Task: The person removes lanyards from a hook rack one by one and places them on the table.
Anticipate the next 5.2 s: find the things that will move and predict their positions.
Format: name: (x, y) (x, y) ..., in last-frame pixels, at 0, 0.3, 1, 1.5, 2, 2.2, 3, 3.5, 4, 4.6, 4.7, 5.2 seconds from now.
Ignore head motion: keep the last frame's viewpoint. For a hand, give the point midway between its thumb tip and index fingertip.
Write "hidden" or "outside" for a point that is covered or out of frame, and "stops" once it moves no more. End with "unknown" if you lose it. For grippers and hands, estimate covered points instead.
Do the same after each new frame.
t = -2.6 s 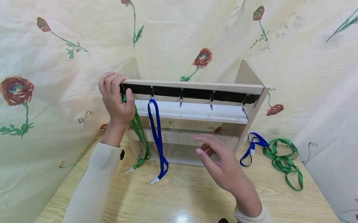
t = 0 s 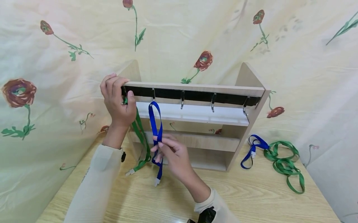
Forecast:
blue lanyard: (158, 141) (159, 138) (176, 153) (203, 149) (222, 148) (231, 145) (266, 146) (278, 146) (274, 153) (282, 153) (280, 153) (268, 156)
right hand: (162, 141) (163, 145) (178, 152) (210, 143) (234, 142) (248, 141) (281, 135) (296, 129) (293, 134) (304, 135) (301, 136) (288, 142)

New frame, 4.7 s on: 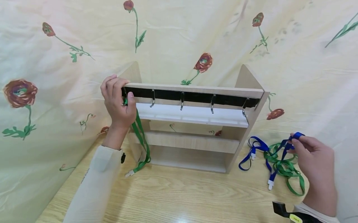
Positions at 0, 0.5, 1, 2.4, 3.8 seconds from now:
blue lanyard: (280, 155) (268, 158) (265, 162) (261, 169) (259, 173)
right hand: (300, 138) (288, 144) (281, 151) (275, 160) (244, 155)

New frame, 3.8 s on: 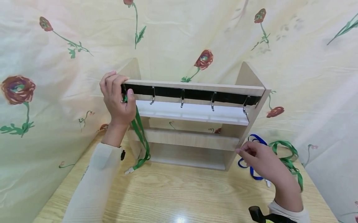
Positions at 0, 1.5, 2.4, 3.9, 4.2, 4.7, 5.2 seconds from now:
green lanyard: (142, 136) (142, 136) (142, 136) (151, 137) (166, 129) (203, 133) (240, 133)
right hand: (244, 153) (170, 145) (137, 118) (157, 117) (175, 119) (218, 123) (267, 129)

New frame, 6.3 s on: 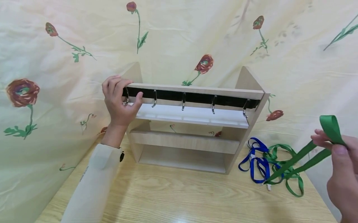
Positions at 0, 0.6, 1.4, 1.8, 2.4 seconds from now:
green lanyard: (310, 152) (321, 163) (292, 189) (284, 194) (277, 196)
right hand: (334, 136) (340, 143) (307, 171) (301, 190) (295, 187)

